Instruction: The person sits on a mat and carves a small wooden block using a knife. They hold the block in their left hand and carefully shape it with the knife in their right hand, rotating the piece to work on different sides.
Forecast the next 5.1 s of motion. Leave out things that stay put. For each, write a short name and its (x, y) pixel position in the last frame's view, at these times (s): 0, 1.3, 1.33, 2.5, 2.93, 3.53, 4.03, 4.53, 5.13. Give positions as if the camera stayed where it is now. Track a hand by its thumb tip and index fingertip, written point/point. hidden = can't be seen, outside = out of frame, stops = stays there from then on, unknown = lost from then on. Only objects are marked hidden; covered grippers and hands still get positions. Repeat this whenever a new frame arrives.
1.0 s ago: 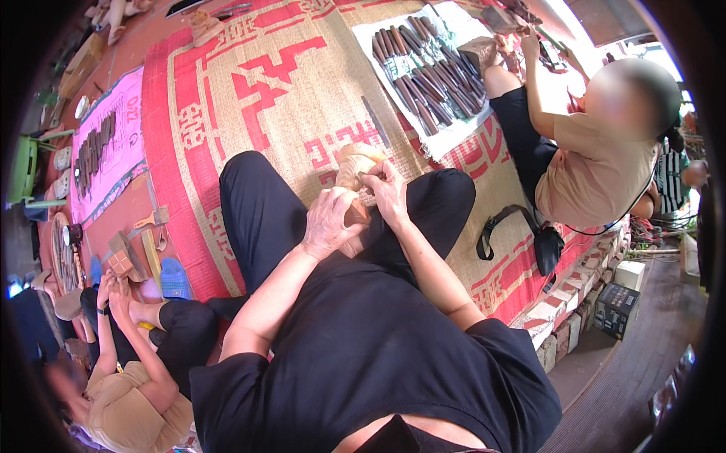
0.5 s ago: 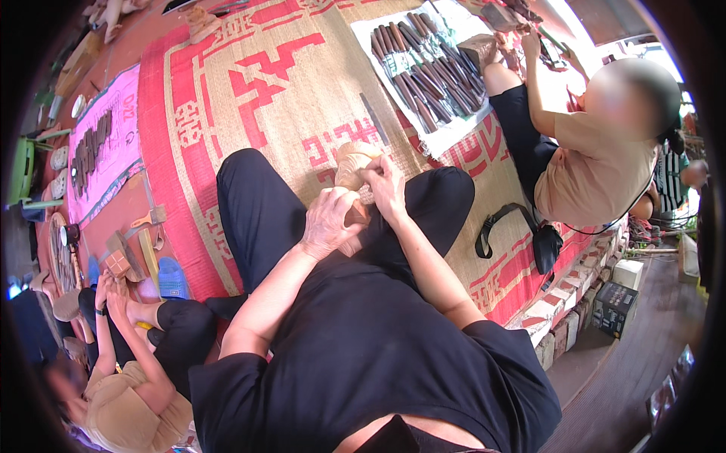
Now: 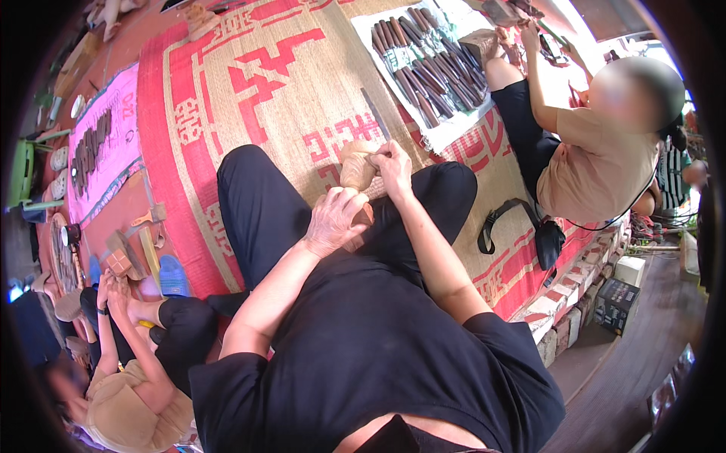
carved wooden figure with block base: (357, 181) (356, 181) (355, 181) hidden (355, 179) (346, 172) (342, 170) stops
small carving knife: (371, 154) (367, 151) (367, 151) (363, 145) (363, 143) (359, 145) (356, 143) (360, 137) (361, 141)
right hand: (372, 157)/(378, 157) (369, 152)/(380, 152) (370, 149)/(381, 149) (361, 144)/(372, 142) (360, 142)/(371, 140) (360, 148)/(370, 147) (361, 145)/(369, 144) stops

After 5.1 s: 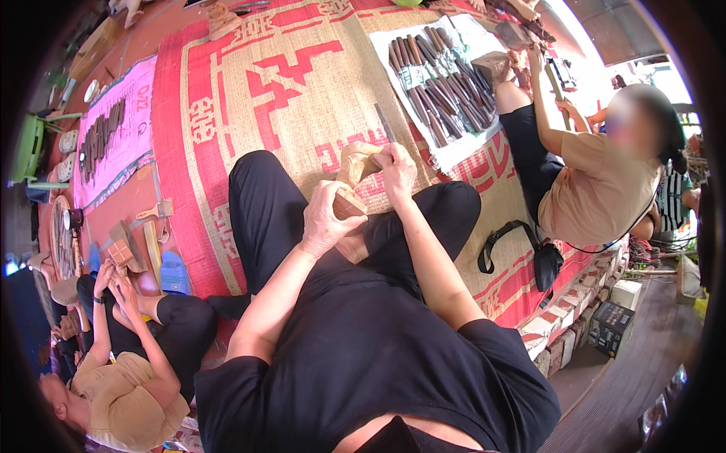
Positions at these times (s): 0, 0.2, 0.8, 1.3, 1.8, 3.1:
small carving knife: (373, 155) (376, 153) (373, 152) (371, 146) (376, 140) hidden
left hand: (363, 217)/(346, 187) (364, 216)/(349, 186) (361, 211)/(341, 184) (358, 204)/(331, 175) (366, 210)/(343, 183) (357, 202)/(333, 179)
right hand: (376, 156)/(383, 157) (380, 155)/(386, 155) (380, 152)/(386, 154) (377, 144)/(385, 145) (382, 137)/(389, 136) (357, 154)/(363, 151)

